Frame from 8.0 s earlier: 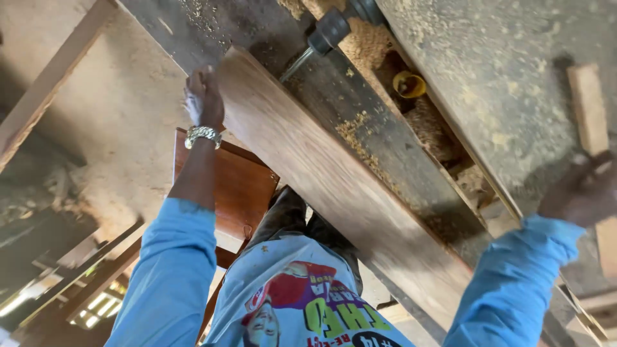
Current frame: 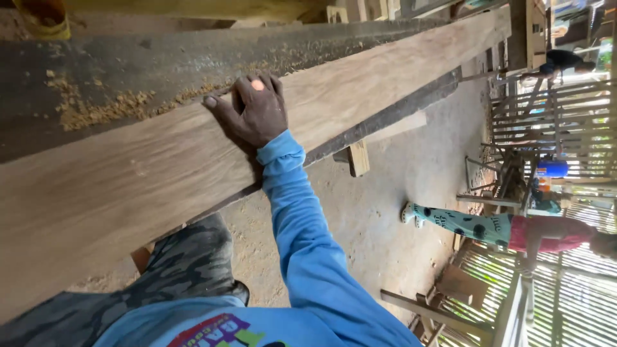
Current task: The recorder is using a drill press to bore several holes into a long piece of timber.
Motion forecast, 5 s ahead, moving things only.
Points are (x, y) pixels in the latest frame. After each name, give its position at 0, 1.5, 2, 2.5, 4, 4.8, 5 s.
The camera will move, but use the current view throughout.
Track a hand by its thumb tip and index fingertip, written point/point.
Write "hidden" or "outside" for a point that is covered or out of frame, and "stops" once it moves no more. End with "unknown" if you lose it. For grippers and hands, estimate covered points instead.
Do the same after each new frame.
long wide timber plank: (241, 140) (57, 264) (52, 232) (42, 234) (30, 235) (46, 227) (47, 225)
left hand: (42, 145)/(19, 113) outside outside outside outside outside outside

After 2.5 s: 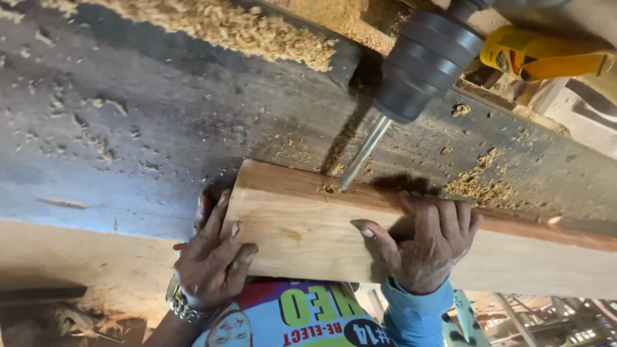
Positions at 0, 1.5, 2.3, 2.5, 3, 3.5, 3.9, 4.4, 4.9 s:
long wide timber plank: (434, 246) (430, 242) (434, 238) (434, 235) (432, 236) (430, 239) (431, 237) (440, 223) (439, 237)
left hand: (251, 246)/(240, 225) (249, 245)/(223, 205) (247, 243)/(220, 200) (247, 241)/(220, 197) (244, 238)/(217, 195) (246, 236)/(223, 194) (247, 235)/(224, 197) (249, 233)/(228, 199) (244, 238)/(218, 197)
right hand: (356, 224)/(402, 198) (357, 221)/(409, 207) (358, 216)/(409, 199) (357, 215)/(409, 197) (357, 211)/(411, 199) (359, 212)/(411, 210) (361, 211)/(414, 207) (368, 207)/(417, 200) (362, 211)/(418, 205)

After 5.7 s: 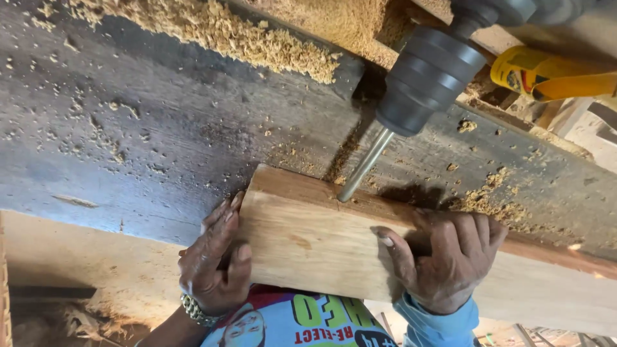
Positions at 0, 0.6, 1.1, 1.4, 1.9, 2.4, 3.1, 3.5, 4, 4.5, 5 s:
long wide timber plank: (434, 258) (436, 259) (455, 279) (460, 306) (459, 299) (456, 287) (461, 287) (460, 287) (462, 287) (465, 285) (468, 285)
left hand: (241, 245)/(234, 213) (245, 246)/(239, 240) (250, 230)/(245, 227) (243, 232)/(243, 226) (231, 228)/(235, 217) (232, 225)/(238, 215) (231, 222)/(236, 213) (228, 222)/(234, 212) (229, 220)/(234, 210) (227, 215)/(234, 210) (223, 212)/(231, 212)
right hand: (375, 234)/(418, 225) (379, 217)/(417, 210) (408, 241)/(436, 227) (405, 293)/(439, 271) (429, 295)/(431, 265) (437, 289)/(435, 262) (439, 285)/(438, 261) (441, 285)/(439, 261) (440, 282)/(440, 260) stops

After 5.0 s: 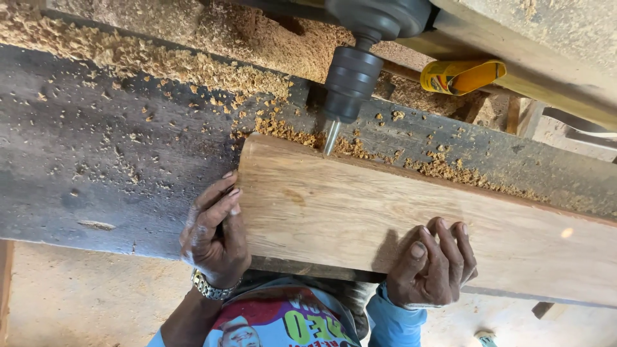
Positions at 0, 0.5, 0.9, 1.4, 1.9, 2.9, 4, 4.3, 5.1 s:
long wide timber plank: (434, 231) (437, 231) (446, 236) (475, 294) (458, 273) (427, 241) (493, 309) (475, 278) (465, 257)
left hand: (231, 200)/(238, 196) (233, 197)/(239, 193) (232, 195)/(237, 190) (239, 206)/(242, 193) (216, 338)/(211, 325) (146, 340)/(148, 325) (278, 178)/(278, 152) (279, 174)/(292, 175) (253, 216)/(248, 194)
right hand: (422, 241)/(421, 229) (423, 240)/(422, 228) (423, 239)/(425, 227) (418, 241)/(421, 232) (395, 244)/(406, 233) (404, 240)/(419, 226) (390, 259)/(424, 241) (384, 250)/(422, 227) (407, 248)/(424, 228)

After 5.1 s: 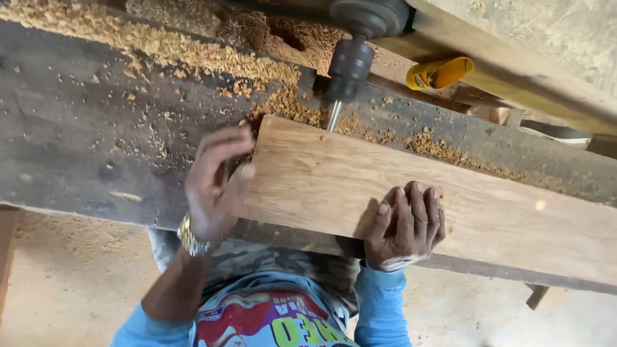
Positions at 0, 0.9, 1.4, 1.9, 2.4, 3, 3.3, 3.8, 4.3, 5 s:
long wide timber plank: (434, 207) (409, 165) (415, 159) (457, 211) (459, 327) (451, 315) (445, 295) (453, 289) outside (494, 290)
left hand: (255, 164)/(252, 146) (261, 174)/(262, 168) (262, 157)/(262, 153) (297, 134)/(297, 102) (298, 151)/(302, 131) (292, 172)/(290, 147) (287, 195)/(287, 168) (336, 275)/(347, 249) (317, 235)/(323, 225) (313, 266)/(311, 256)
right hand: (385, 204)/(399, 188) (396, 195)/(397, 189) (400, 192)/(403, 186) (395, 180)/(409, 169) (366, 175)/(391, 158) (352, 188)/(376, 169) (346, 200)/(369, 180) (410, 250)/(424, 228) (299, 260)/(318, 212) (434, 302)/(436, 301)

